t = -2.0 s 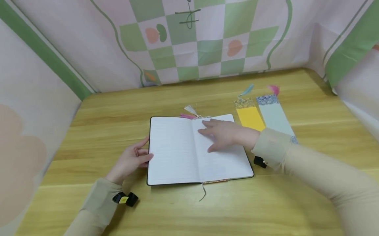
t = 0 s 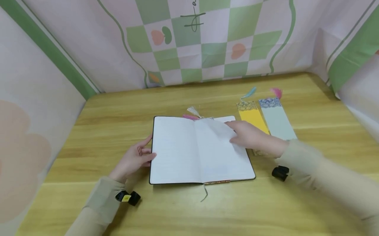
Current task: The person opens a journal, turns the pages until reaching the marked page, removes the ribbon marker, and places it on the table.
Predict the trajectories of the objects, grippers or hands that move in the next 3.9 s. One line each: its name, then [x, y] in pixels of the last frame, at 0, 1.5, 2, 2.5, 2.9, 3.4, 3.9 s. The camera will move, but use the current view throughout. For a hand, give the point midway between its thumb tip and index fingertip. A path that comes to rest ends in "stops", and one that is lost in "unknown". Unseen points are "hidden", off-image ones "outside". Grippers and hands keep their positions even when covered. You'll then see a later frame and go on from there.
right hand: [234, 132] [193, 156] [187, 157] [207, 115] [231, 112] [225, 122] [220, 125]

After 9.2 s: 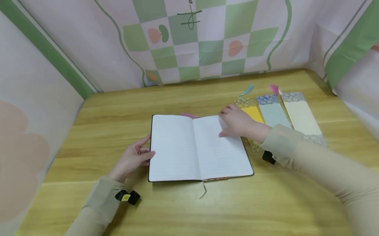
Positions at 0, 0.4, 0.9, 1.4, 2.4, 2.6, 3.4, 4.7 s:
right hand: [227, 125] [229, 124] [236, 116] [212, 121] [195, 153] [204, 147] [224, 124] [237, 124]

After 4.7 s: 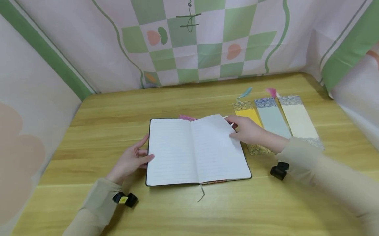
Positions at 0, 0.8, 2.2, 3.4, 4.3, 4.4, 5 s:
right hand: [235, 127] [213, 126] [200, 149] [222, 128] [220, 116] [213, 124] [190, 159]

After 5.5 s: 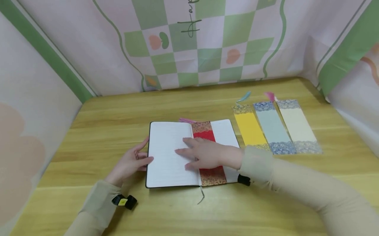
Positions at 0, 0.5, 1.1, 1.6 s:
right hand: [189, 157] [222, 122] [220, 127] [214, 135]

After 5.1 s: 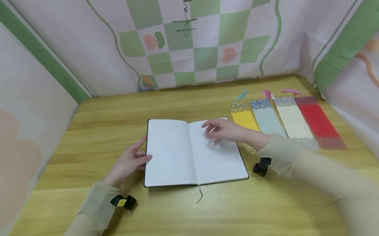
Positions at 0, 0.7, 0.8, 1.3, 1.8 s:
black-covered journal: [193, 152] [195, 149] [198, 148] [213, 148] hidden
left hand: [158, 146] [166, 134] [170, 133] [204, 139] unknown
right hand: [213, 131] [182, 136] [184, 134] [212, 120] unknown

